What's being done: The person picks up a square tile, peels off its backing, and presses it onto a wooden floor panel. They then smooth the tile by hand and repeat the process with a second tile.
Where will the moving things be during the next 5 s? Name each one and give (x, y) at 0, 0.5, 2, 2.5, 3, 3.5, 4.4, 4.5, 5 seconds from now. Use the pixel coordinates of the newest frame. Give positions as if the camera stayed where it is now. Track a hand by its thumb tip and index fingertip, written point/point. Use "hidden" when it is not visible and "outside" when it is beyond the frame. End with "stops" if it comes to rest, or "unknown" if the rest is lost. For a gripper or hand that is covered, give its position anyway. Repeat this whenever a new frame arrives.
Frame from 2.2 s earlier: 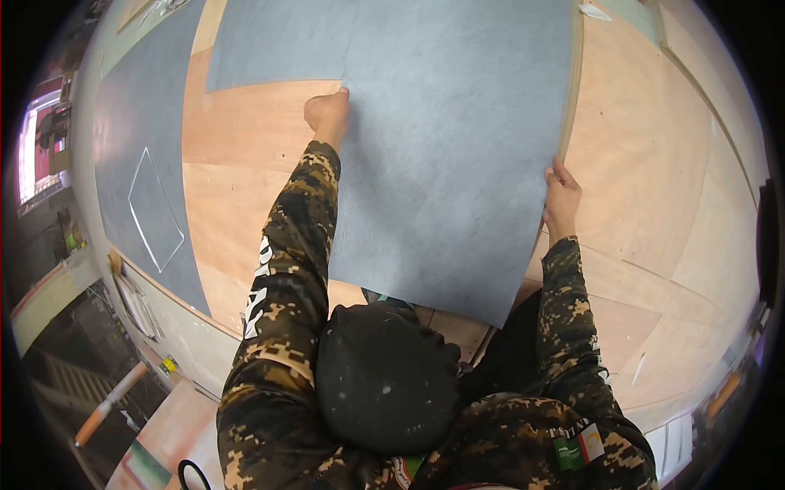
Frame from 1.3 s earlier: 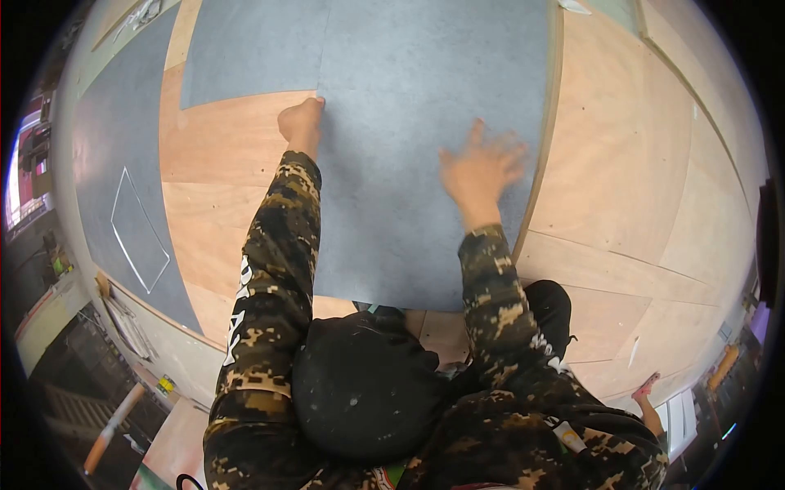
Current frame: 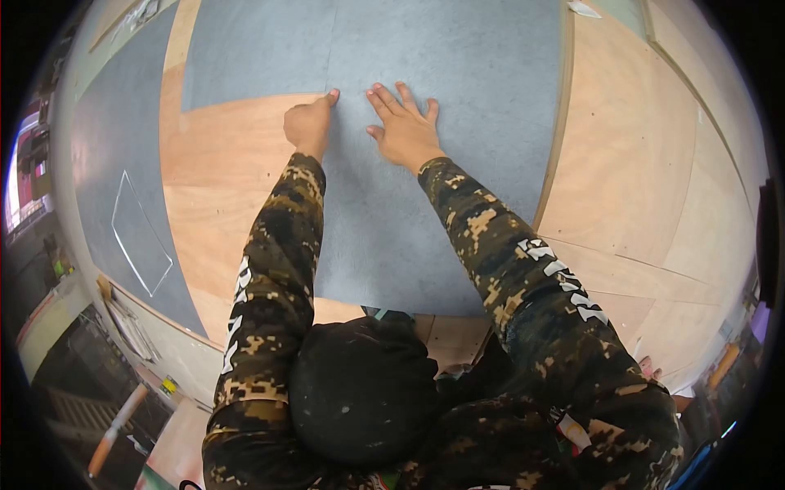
gray square vinyl tile: (432, 208) (436, 211) (421, 213) (437, 207) (435, 207) (428, 214) (418, 225) stops
left hand: (336, 93)/(319, 114) (341, 93)/(325, 92) (481, 158)/(494, 113) (487, 154)/(495, 115) (501, 158)/(505, 118) unknown
right hand: (373, 123)/(373, 92) (398, 124)/(396, 94) (503, 157)/(505, 168) (505, 156)/(504, 169) (507, 156)/(507, 168) (568, 238)/(583, 226) (570, 232)/(587, 220) (570, 230)/(587, 218) (576, 238)/(595, 227)

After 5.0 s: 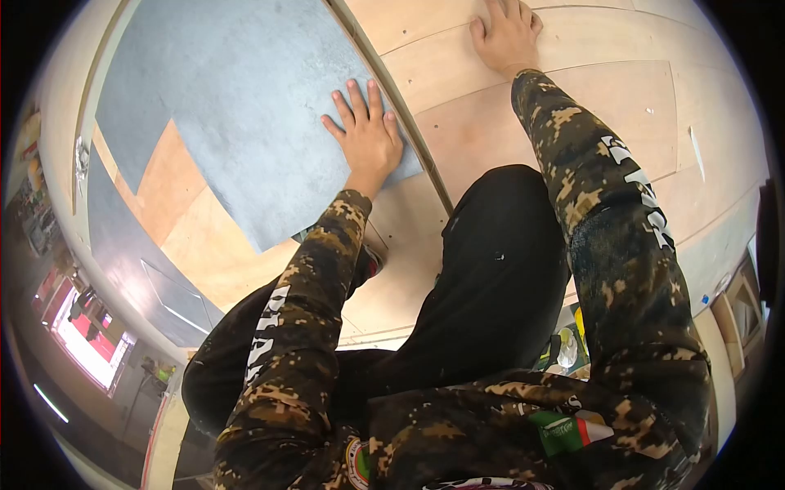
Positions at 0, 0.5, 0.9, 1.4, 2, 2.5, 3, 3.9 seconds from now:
gray square vinyl tile: (288, 137) (287, 143) (286, 132) (287, 123) (291, 122) (283, 117) (287, 110) (308, 121)
left hand: (391, 112)/(372, 82) (400, 126)/(380, 97) (426, 170)/(401, 140) (434, 171)/(398, 144) (428, 173)/(402, 144) (369, 187)/(332, 168) (249, 235)/(256, 232) (334, 163)/(293, 161)

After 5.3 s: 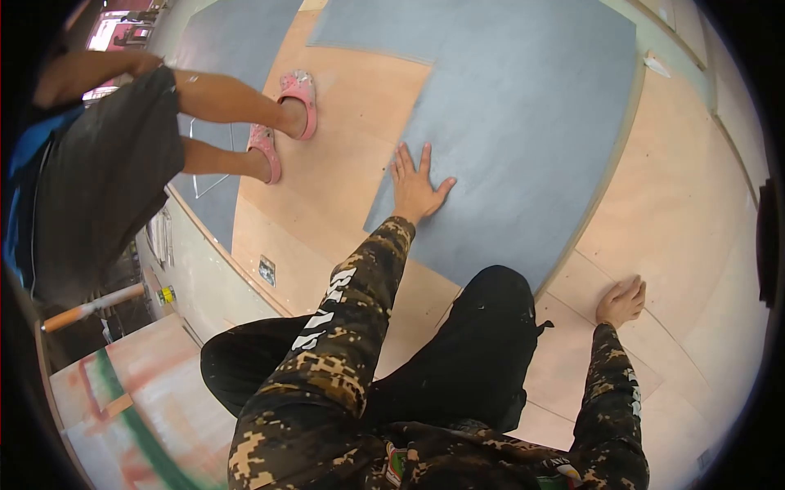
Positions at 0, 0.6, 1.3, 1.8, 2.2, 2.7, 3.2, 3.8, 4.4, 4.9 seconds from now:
left hand: (454, 179)/(426, 142) (468, 96)/(428, 70) (440, 142)/(415, 108) (436, 138)/(412, 108) (211, 1)/(200, 7) (400, 114)/(394, 86) (399, 149)/(393, 128) (367, 148)/(362, 132) (328, 154)/(310, 150) (328, 155)/(311, 150)
right hand: (622, 282)/(641, 275) (622, 285)/(641, 279) (532, 165)/(550, 144) (448, 108)/(456, 86) (446, 107)/(454, 85) (444, 105)/(453, 83) (445, 94)/(449, 74) (387, 99)/(388, 81) (348, 203)/(344, 175) (328, 204)/(328, 177)

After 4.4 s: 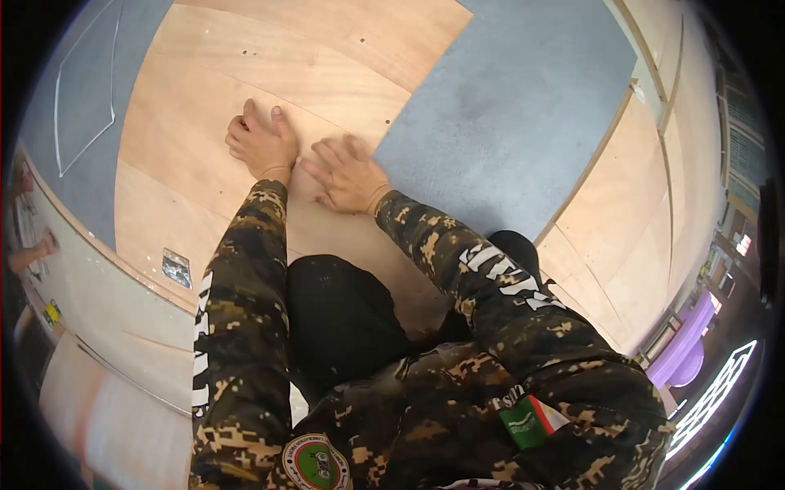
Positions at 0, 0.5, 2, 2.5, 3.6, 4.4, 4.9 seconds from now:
left hand: (281, 109)/(249, 100) (281, 110)/(251, 99) (285, 109)/(253, 97) (288, 109)/(252, 98) (291, 119)/(254, 104) (266, 216)/(254, 199) (309, 282)/(307, 269)
right hand: (316, 191)/(312, 146) (290, 195)/(293, 152) (406, 49)/(429, 14) (399, 65)/(420, 33) (538, 158)/(568, 161) (545, 309)/(529, 320) (542, 360)/(535, 364)

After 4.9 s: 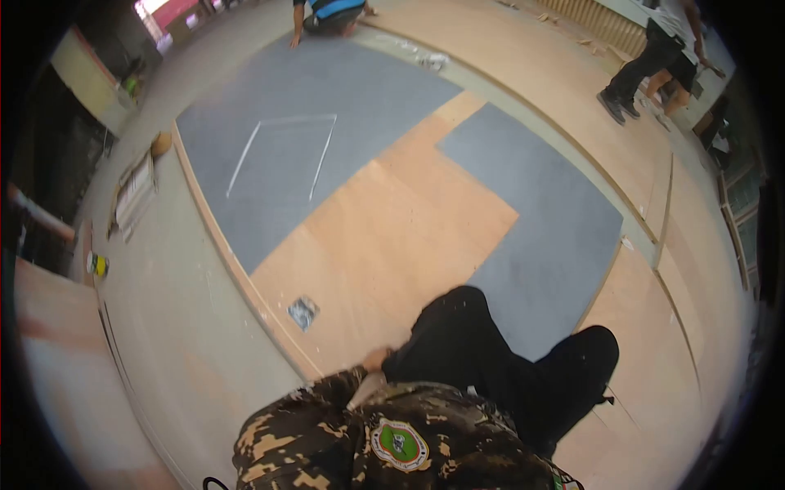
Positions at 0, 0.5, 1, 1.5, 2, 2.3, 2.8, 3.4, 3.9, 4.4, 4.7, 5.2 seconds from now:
gray square tile with white backing edges: (285, 157) (285, 157) (285, 157) (285, 157) (285, 157) (285, 157) (285, 157) (289, 165) (288, 162) (275, 160) (274, 174) (268, 156)
stained metal scraper: (303, 312) (303, 312) (301, 306) (306, 304) (505, 228) (520, 240) (479, 245) (520, 231) (469, 150) (365, 116) (370, 116) (379, 116)
left hand: (398, 360)/(396, 356) (356, 346)/(347, 347) (318, 303)/(294, 325) (306, 305)/(296, 318) (491, 227)/(472, 211) (487, 204)/(460, 178) (303, 233)/(288, 239) (315, 204)/(314, 200) (313, 196)/(308, 198) (263, 184)/(271, 183) (257, 193)/(261, 195) (232, 167)/(246, 165)
right hand: (572, 436)/(566, 448) (610, 431)/(616, 435) (579, 414)/(587, 414) (574, 365)/(582, 361) (529, 238)/(510, 233) (529, 235)/(516, 232) (483, 245)/(485, 252) (526, 232)/(523, 245) (478, 153)/(488, 161) (360, 124)/(371, 121) (366, 124)/(376, 121) (373, 122)/(386, 125)

